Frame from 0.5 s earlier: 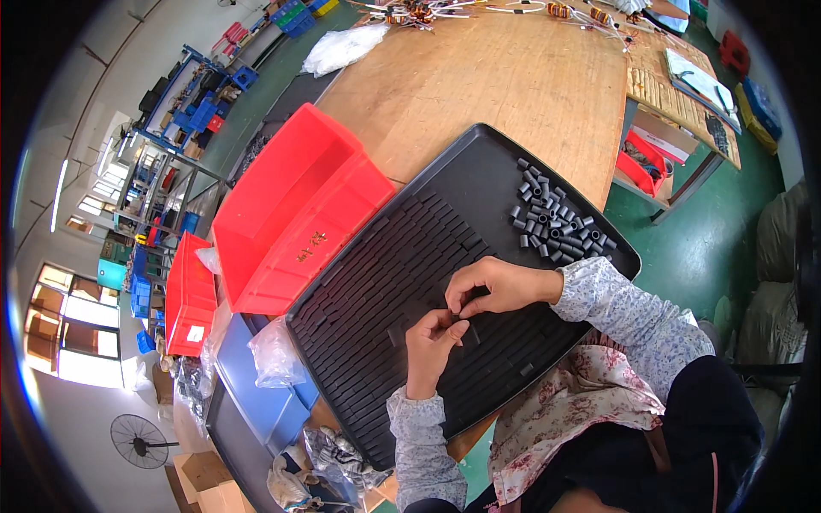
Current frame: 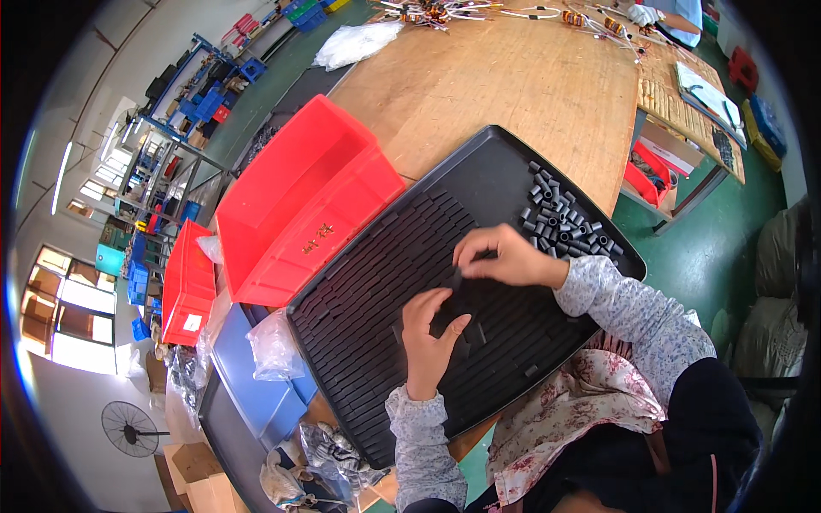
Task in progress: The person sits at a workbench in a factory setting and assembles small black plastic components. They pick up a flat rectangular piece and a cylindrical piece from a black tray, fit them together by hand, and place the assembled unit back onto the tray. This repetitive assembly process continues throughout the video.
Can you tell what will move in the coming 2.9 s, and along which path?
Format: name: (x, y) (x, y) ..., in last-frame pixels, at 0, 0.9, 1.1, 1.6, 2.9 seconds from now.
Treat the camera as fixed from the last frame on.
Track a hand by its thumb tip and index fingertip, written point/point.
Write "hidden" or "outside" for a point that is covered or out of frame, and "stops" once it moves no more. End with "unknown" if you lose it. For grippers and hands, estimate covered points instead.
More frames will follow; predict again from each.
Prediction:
flat black rectangular plastic piece: (455, 278) (448, 176) (471, 198) (568, 318) hidden
left hand: (465, 314)/(450, 296) (455, 314)/(450, 306) (456, 315)/(448, 307) (468, 317)/(456, 323) (517, 338)/(513, 318)
right hand: (468, 272)/(466, 267) (442, 186)/(441, 177) (465, 210)/(462, 201) (573, 333)/(563, 316) (573, 321)/(574, 311)

